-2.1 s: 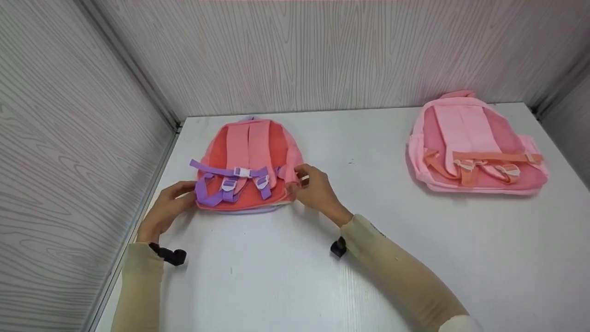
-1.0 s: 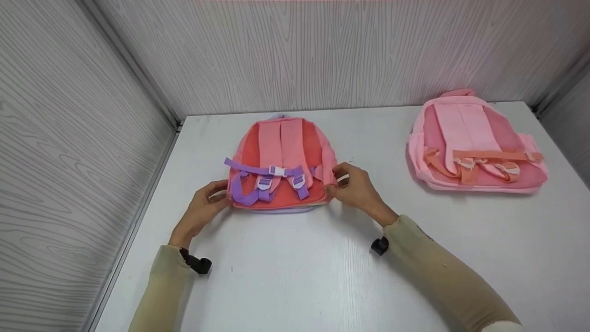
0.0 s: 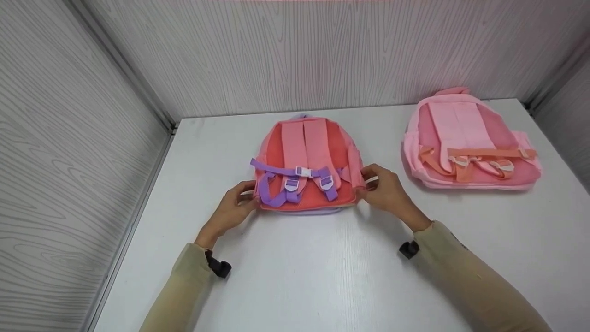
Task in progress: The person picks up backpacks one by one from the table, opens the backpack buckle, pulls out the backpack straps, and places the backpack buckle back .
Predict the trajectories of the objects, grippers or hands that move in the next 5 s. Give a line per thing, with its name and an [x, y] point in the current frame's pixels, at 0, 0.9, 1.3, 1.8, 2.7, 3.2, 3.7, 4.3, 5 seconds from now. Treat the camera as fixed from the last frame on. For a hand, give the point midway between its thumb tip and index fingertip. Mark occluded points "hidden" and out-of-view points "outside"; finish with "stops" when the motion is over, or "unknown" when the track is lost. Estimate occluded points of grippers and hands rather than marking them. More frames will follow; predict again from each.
coral backpack with purple straps: [308, 164] [331, 163] [341, 164] stops
left hand: [258, 187] [281, 184] [289, 184] [285, 179] [308, 161] [319, 161] [332, 164] stops
right hand: [354, 179] [379, 180] [389, 181] [389, 172] [349, 162] [338, 167] stops

